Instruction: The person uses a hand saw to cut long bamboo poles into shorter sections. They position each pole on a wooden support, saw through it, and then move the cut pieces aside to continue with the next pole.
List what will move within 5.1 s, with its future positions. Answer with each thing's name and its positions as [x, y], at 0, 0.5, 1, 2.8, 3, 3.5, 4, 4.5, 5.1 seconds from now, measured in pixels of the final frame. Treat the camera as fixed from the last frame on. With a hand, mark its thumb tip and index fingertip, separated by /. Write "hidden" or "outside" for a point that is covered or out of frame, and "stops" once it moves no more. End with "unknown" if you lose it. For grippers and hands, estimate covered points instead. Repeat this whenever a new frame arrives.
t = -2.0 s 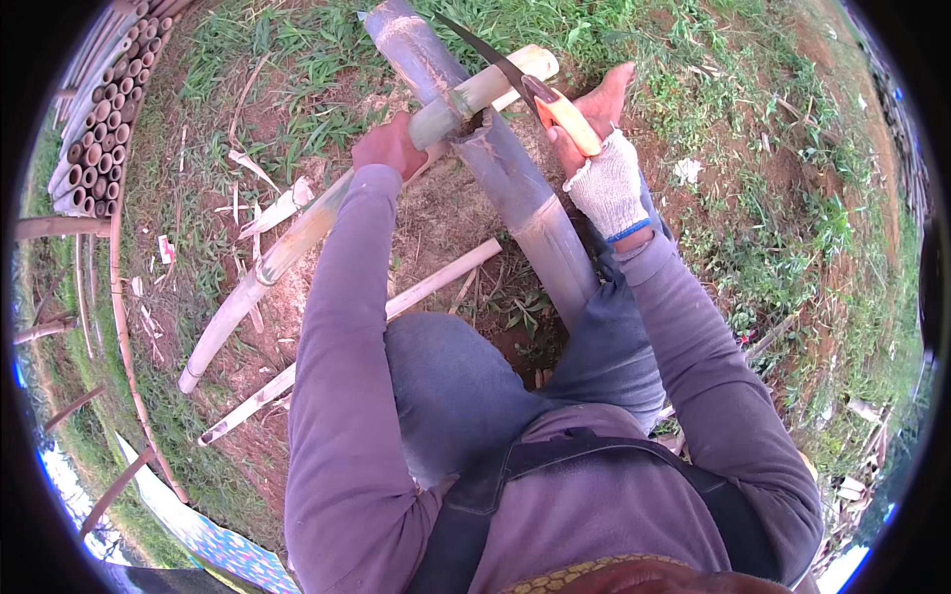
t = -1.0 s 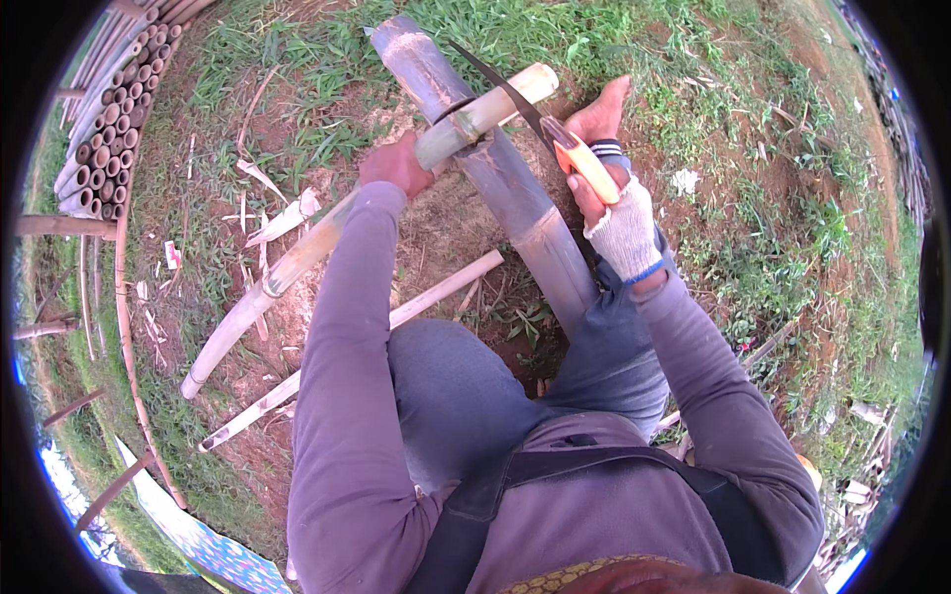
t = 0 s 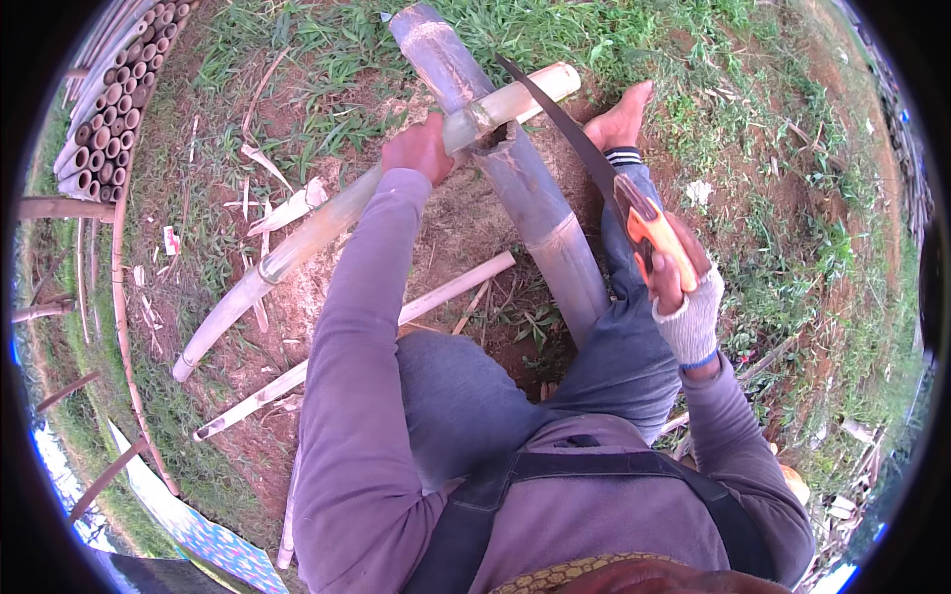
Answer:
hand saw with orange handle: [609, 181] [609, 187] [581, 129] [570, 147] [570, 139] [565, 115] [590, 141] [588, 161] [585, 164]
short pale green bamboo pole: [330, 220] [337, 216] [348, 209] [318, 234] [310, 232] [328, 212] stops
left hand: [449, 156]/[433, 131] [448, 153]/[435, 129] [457, 154]/[444, 127] [446, 168]/[437, 135] [444, 171]/[440, 142] [462, 160]/[440, 123] stops
right hand: [656, 249]/[662, 214] [646, 247]/[647, 216] [617, 183]/[622, 156] [608, 207]/[611, 181] [607, 202]/[618, 170] [596, 173]/[613, 144] [619, 209]/[633, 179] [621, 225]/[633, 195] [617, 235]/[632, 203]

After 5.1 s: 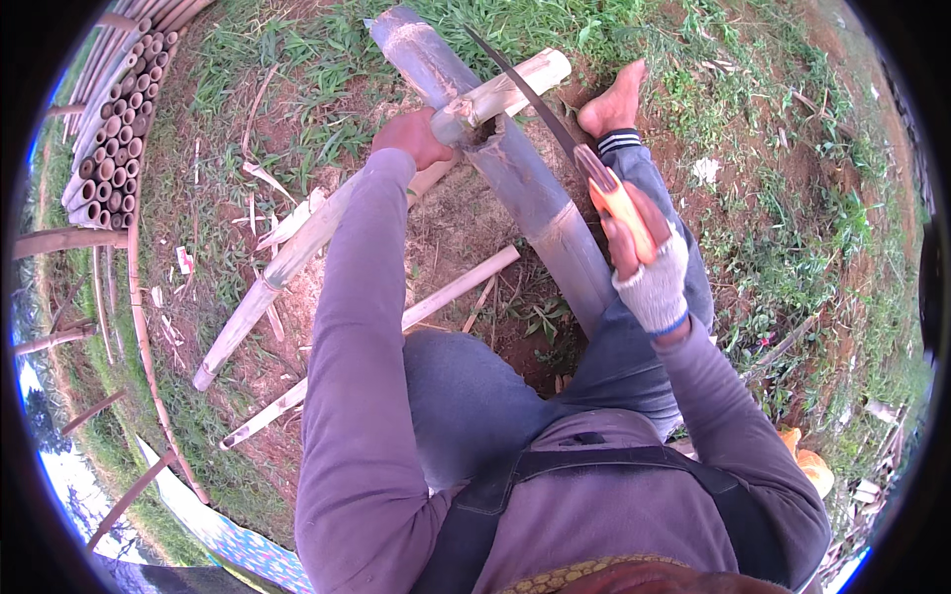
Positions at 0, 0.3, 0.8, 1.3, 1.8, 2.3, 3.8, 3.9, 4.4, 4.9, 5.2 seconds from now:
hand saw with orange handle: [574, 151] [546, 94] [539, 98] [575, 159] [594, 175] [561, 115] hidden hidden [510, 120] [544, 179] [544, 179]
short pale green bamboo pole: [327, 220] [332, 217] [324, 223] [321, 225] [327, 224] [335, 220] [304, 402] [300, 411] [296, 400] [290, 380] [273, 396]
left hand: [453, 157]/[433, 121] [455, 152]/[439, 117] [452, 154]/[436, 119] [447, 157]/[432, 124] [447, 154]/[434, 122] [452, 150]/[438, 118] [471, 259]/[453, 205] [470, 266]/[452, 210] [439, 250]/[415, 207] [419, 232]/[392, 194] [421, 268]/[394, 229]
right hand: [614, 223]/[626, 187] [583, 165]/[594, 131] [585, 165]/[597, 132] [612, 223]/[622, 192] [620, 227]/[627, 195] [598, 180]/[609, 152] [585, 215]/[584, 209] [570, 233]/[578, 227] [545, 250]/[567, 244] [436, 433]/[426, 415] [552, 291]/[553, 236]

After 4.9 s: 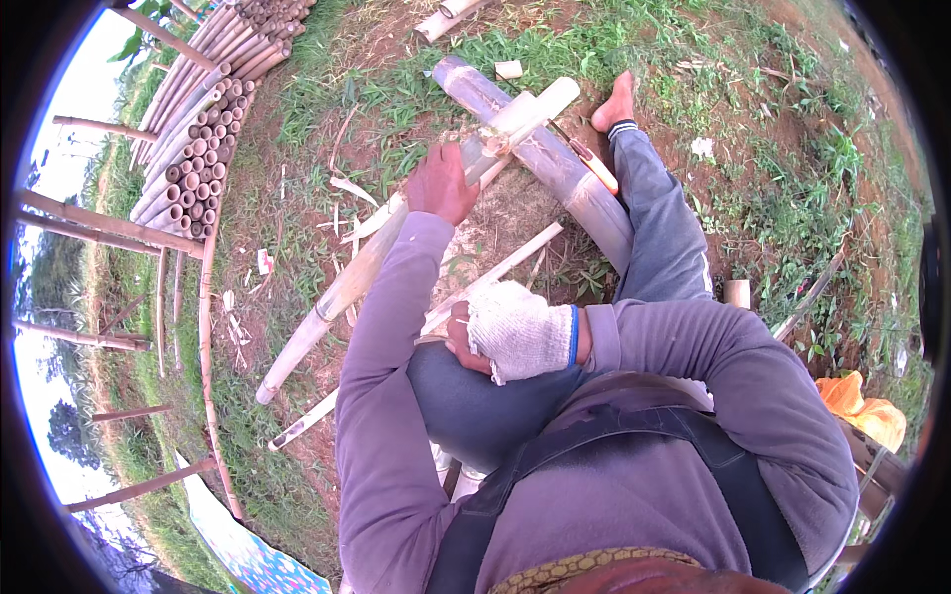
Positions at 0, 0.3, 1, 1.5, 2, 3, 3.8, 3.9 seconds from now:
short pale green bamboo pole: [374, 255] [352, 291] [369, 353] [376, 508] [436, 531] [425, 546] hidden hidden
left hand: [473, 190]/[453, 160] [475, 207]/[455, 177] [346, 327]/[359, 320] [363, 506]/[387, 515] [426, 543]/[431, 571] [444, 429]/[407, 434] [423, 378]/[394, 373] [408, 331]/[384, 319]
right hand: [492, 334]/[483, 315] [556, 164]/[537, 107] [587, 198]/[550, 167] [538, 227]/[511, 200] [598, 228]/[589, 209] [595, 270]/[591, 247] [650, 202]/[657, 185] [651, 203]/[659, 189]

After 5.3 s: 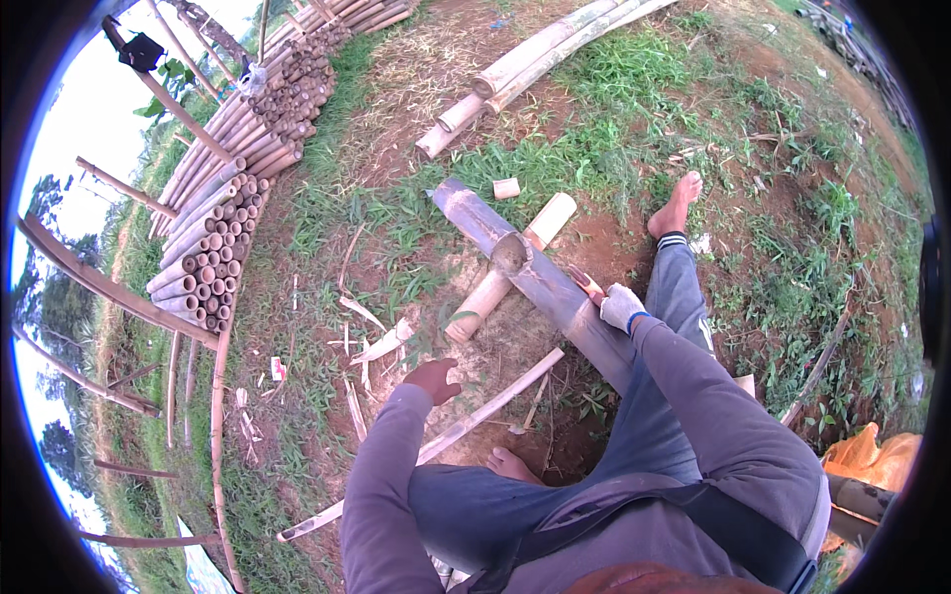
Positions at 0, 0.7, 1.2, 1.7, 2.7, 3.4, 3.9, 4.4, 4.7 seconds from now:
hand saw with orange handle: [580, 279] [494, 153] [586, 157] [693, 238] [768, 297] [756, 296] [746, 298] [738, 296] [745, 271]
long gray-green bamboo pole: [594, 30] [594, 30] [594, 56] [672, 73] [692, 65] [694, 70] [638, 111] [567, 162] [569, 140]
left hand: [460, 389]/[455, 362] [470, 374]/[460, 358] [464, 395]/[455, 381] [478, 324]/[472, 308] [637, 171]/[608, 148] [630, 203]/[608, 183] [446, 373]/[429, 333] [454, 361]/[435, 327] [430, 367]/[415, 345]
right hand: [591, 295]/[606, 301] [543, 188]/[549, 177] [629, 210]/[634, 195] [701, 310]/[712, 291] [739, 352]/[755, 346] [718, 347]/[731, 349] [711, 352]/[724, 350] [728, 339]/[735, 334] [706, 284]/[710, 283]

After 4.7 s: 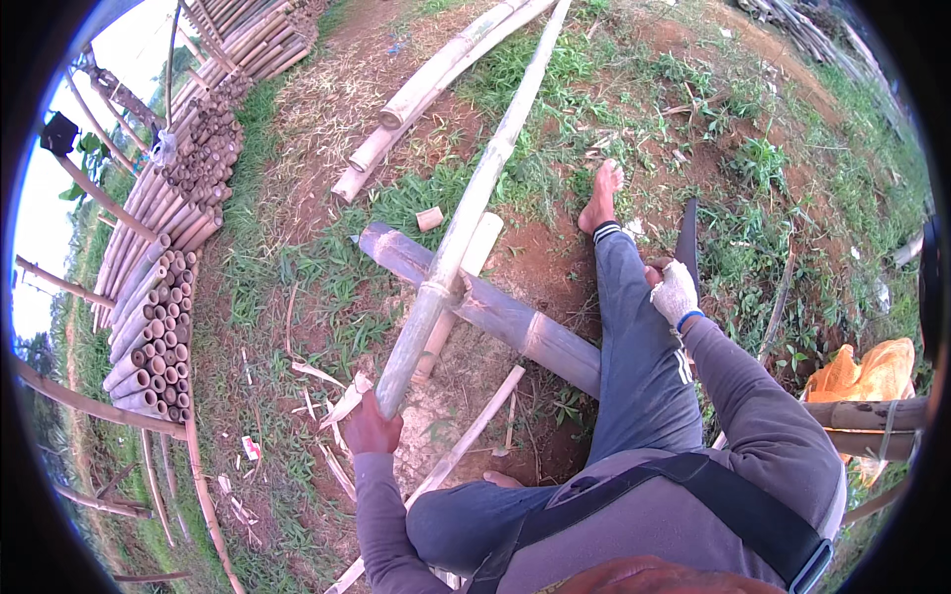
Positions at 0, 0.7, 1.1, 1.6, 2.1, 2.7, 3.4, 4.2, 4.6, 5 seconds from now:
long gray-green bamboo pole: [490, 166] [509, 207] [483, 195] [512, 223] [541, 250] [435, 318] [371, 409] [353, 434] stops
thin split bamboo strip: [443, 468] [443, 468] [443, 468] [443, 468] [443, 468] [443, 468] [378, 543] [335, 528] [314, 502] [316, 477]
left hand: [399, 414]/[379, 396] [360, 541]/[310, 524] [365, 563]/[335, 545] outside outside [356, 479]/[341, 468] [376, 432]/[362, 416] [402, 465]/[388, 458] [384, 438]/[363, 429] [376, 433]/[356, 426]
right hand: [650, 271]/[653, 269] [435, 304]/[438, 305] [485, 260]/[459, 284] [482, 212]/[475, 223] [522, 221]/[509, 232] [552, 247]/[560, 241] [520, 410]/[509, 396] [502, 350]/[479, 342] [471, 328]/[445, 319] [457, 325]/[433, 314]

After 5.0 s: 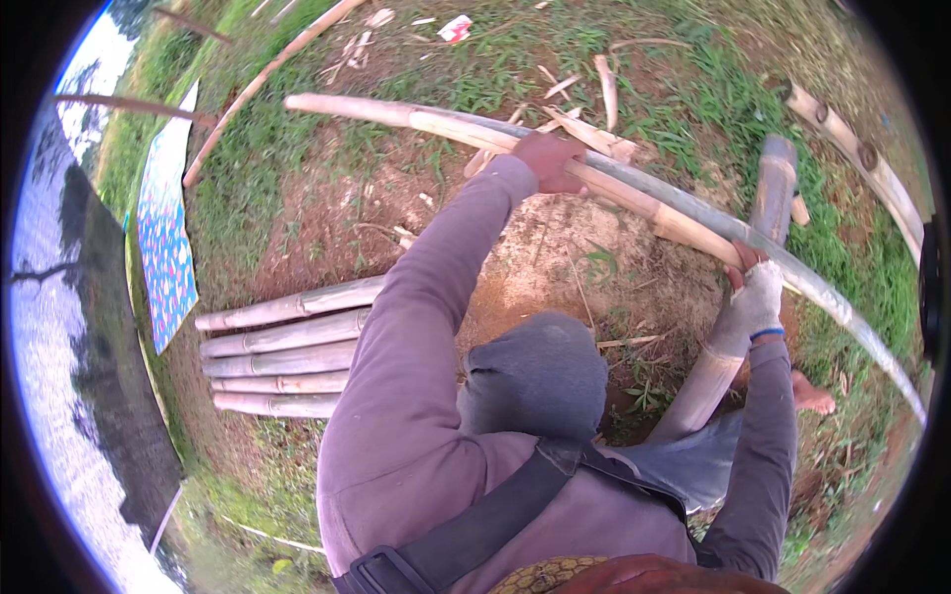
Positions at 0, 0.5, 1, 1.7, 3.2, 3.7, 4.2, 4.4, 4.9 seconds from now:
hand saw with orange handle: [759, 479] [759, 479] [759, 479] [739, 474] [770, 332] [783, 308] [783, 302] [779, 306] [771, 306]
long gray-green bamboo pole: [698, 211] [698, 211] [698, 211] [698, 211] [698, 211] [698, 211] [698, 211] [698, 211] [738, 242]
thin split bamboo strip: [535, 153] [631, 171] [637, 178] [665, 188] [607, 162] [603, 164] [517, 260] [517, 270] [517, 270]
left hand: [582, 193]/[577, 161] [649, 222]/[684, 177] [643, 206]/[661, 169] [647, 206]/[664, 173] [654, 213]/[668, 177] [661, 212]/[674, 177] [569, 307]/[577, 284] [623, 285]/[655, 248] [619, 202]/[637, 175]
right hand: [730, 271]/[737, 242] [719, 238]/[731, 234] [769, 425]/[772, 434] [701, 461]/[701, 462] [731, 389]/[736, 389] [745, 361]/[748, 365] [754, 356]/[753, 363] [749, 357]/[753, 363] [748, 364]/[759, 354]

